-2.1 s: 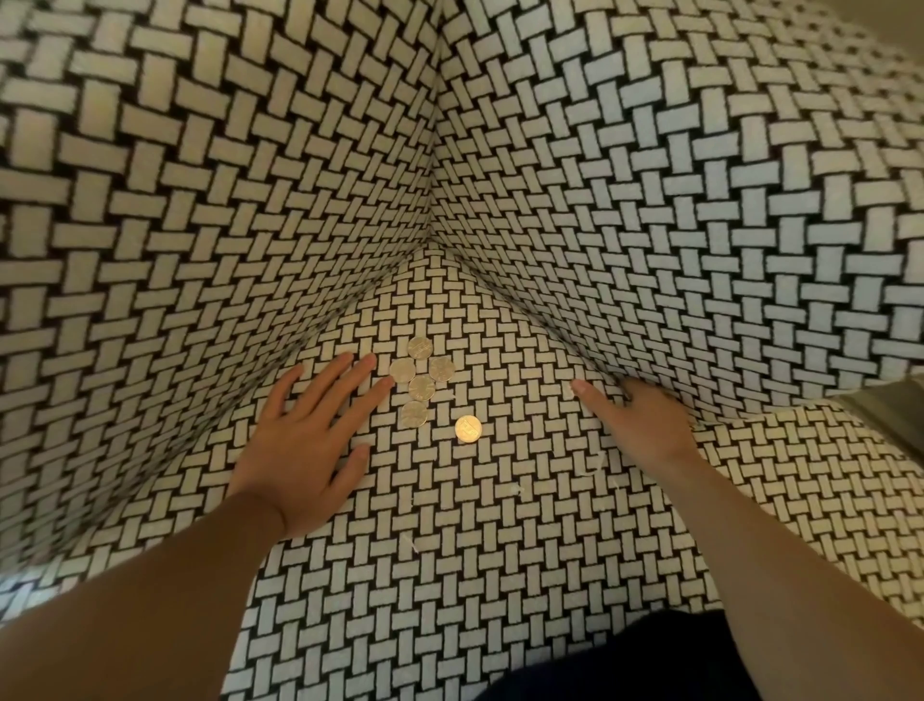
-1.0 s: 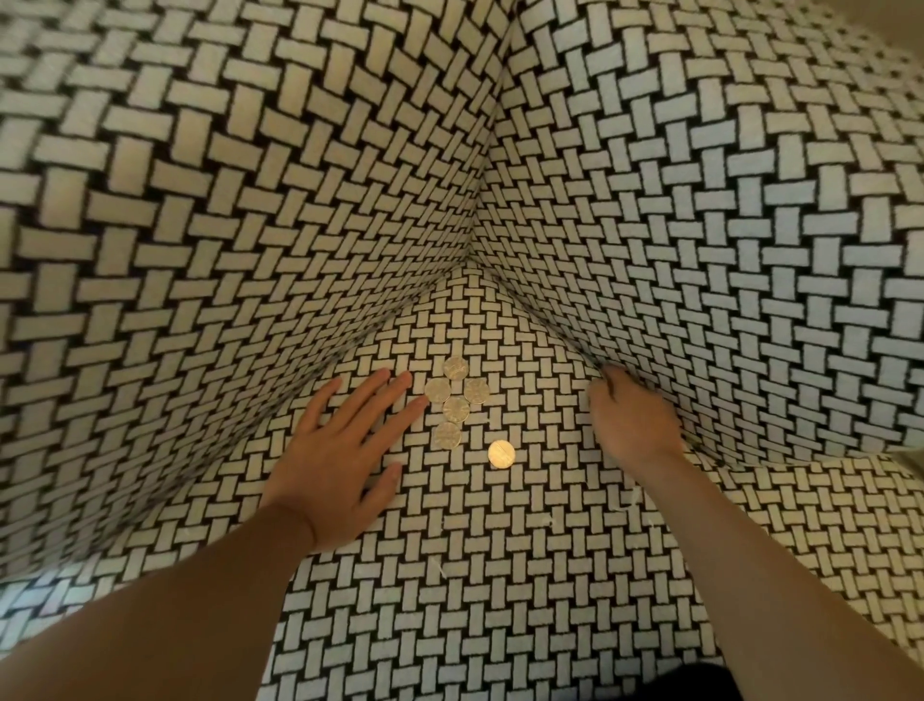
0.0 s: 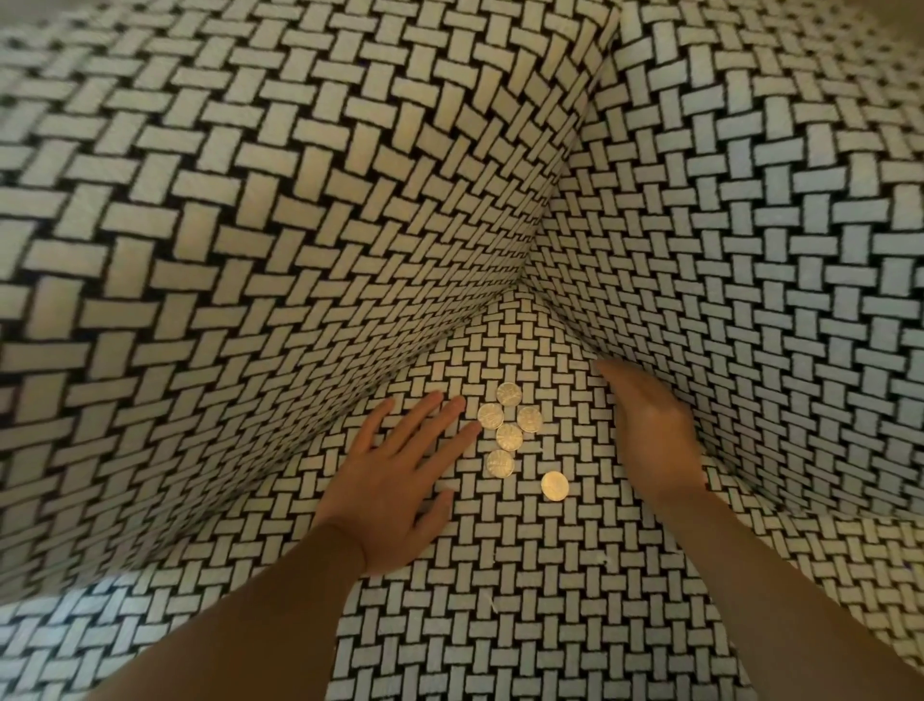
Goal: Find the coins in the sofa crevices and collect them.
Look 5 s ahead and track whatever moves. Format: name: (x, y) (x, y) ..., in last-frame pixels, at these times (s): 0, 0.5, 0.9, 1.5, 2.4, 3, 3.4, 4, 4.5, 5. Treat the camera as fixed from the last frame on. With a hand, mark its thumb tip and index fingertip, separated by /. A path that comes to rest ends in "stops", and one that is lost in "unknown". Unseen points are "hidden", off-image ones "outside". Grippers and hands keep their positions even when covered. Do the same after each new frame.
left hand: (450, 484)/(470, 417) (450, 485)/(470, 416) (448, 487)/(469, 419) (450, 486)/(471, 418) (451, 488)/(471, 418) (452, 486)/(469, 417) (396, 541)/(419, 468) (339, 578)/(377, 500) stops
right hand: (621, 405)/(602, 362) (524, 315)/(560, 318) (516, 309)/(561, 360) (515, 311)/(533, 279) (487, 332)/(479, 314) (398, 352)/(423, 336) (393, 354)/(418, 311) (401, 359)/(416, 328) (394, 390)/(383, 384) (336, 405)/(377, 358)

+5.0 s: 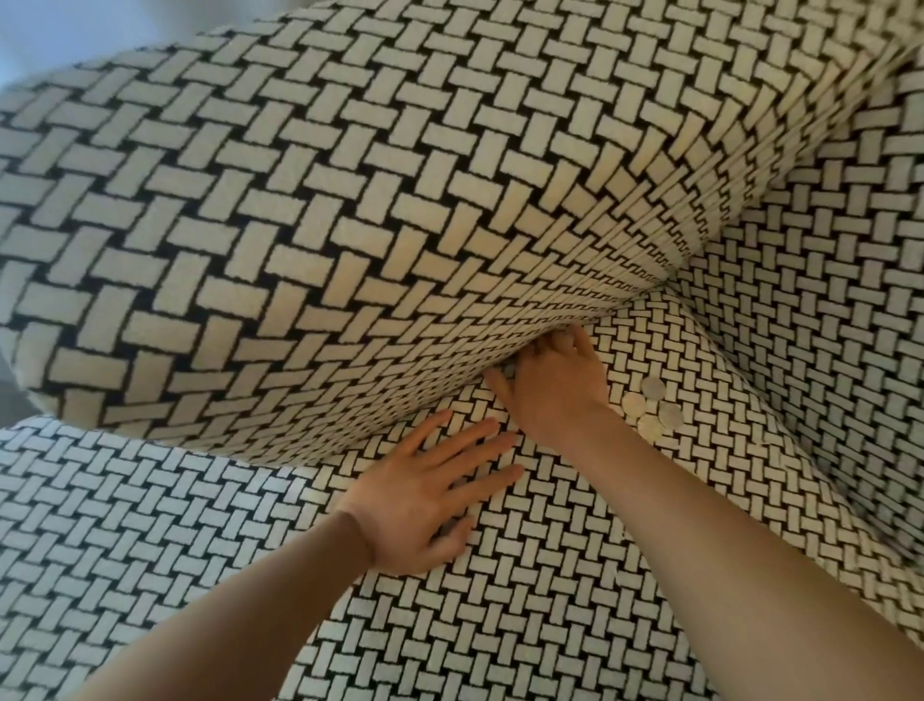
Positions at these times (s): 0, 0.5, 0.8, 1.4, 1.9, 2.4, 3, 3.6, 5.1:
left hand: (473, 513)/(517, 457) (472, 512)/(516, 456) (471, 513)/(515, 457) (473, 510)/(517, 456) (472, 509)/(518, 457) (473, 509)/(516, 456) (472, 508)/(517, 457) (472, 508)/(516, 458) (603, 476)/(626, 432)
right hand: (489, 364)/(522, 329) (497, 366)/(514, 329) (482, 362)/(508, 325) (474, 363)/(487, 312) (485, 365)/(508, 336) (488, 357)/(515, 341) (489, 361)/(515, 334) (485, 358)/(507, 351) (781, 528)/(773, 575)

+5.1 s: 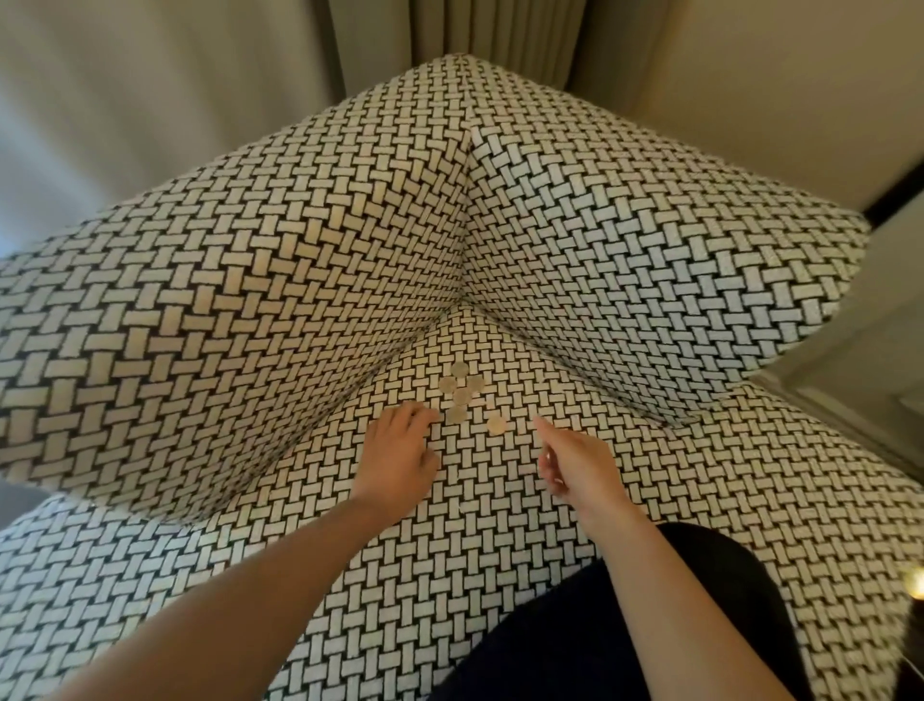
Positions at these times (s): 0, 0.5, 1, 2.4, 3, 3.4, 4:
silver coin: (458, 413) (455, 417) (557, 465) (573, 473) (569, 477) stops
silver coin: (497, 425) (497, 425) hidden (553, 459) (550, 467) stops
silver coin: (462, 396) (462, 396) (462, 396) (462, 396) (462, 396) (463, 395) (510, 420)
left hand: (432, 440)/(440, 404) (464, 410)/(452, 405) (531, 439)/(541, 442) (482, 386)/(470, 364) (451, 392)/(438, 386) (471, 398)/(463, 386) (518, 415)/(510, 410)
right hand: (533, 422)/(535, 453) (583, 427)/(588, 448) (560, 418)/(514, 419) (571, 427)/(540, 417) (563, 431)/(535, 426) stops

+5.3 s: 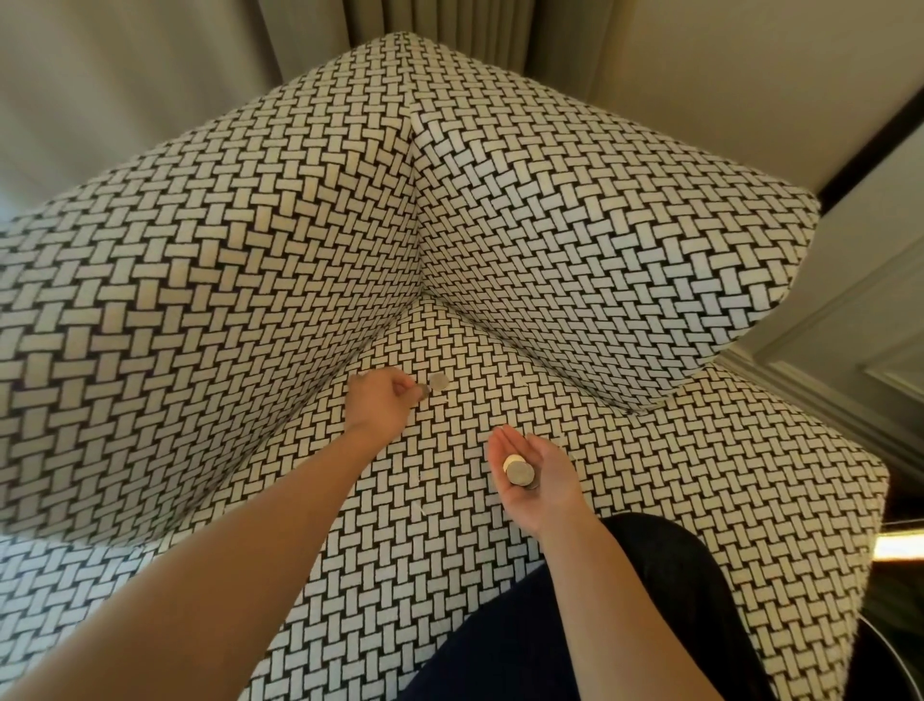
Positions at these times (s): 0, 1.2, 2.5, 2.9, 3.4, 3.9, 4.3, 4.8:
left hand: (423, 387)/(418, 390) (538, 379)/(546, 382) (764, 257)/(756, 233) (742, 95)/(729, 108) (737, 134)/(719, 102) (735, 152)/(710, 127) (670, 198)/(681, 114) (686, 164)/(694, 99)
right hand: (523, 432)/(494, 430) (667, 414)/(579, 388) (834, 331)/(754, 301) (858, 173)/(779, 138) (850, 111)/(732, 103) (759, 76)/(684, 105) (838, 104)/(741, 108) (754, 143)/(753, 135)

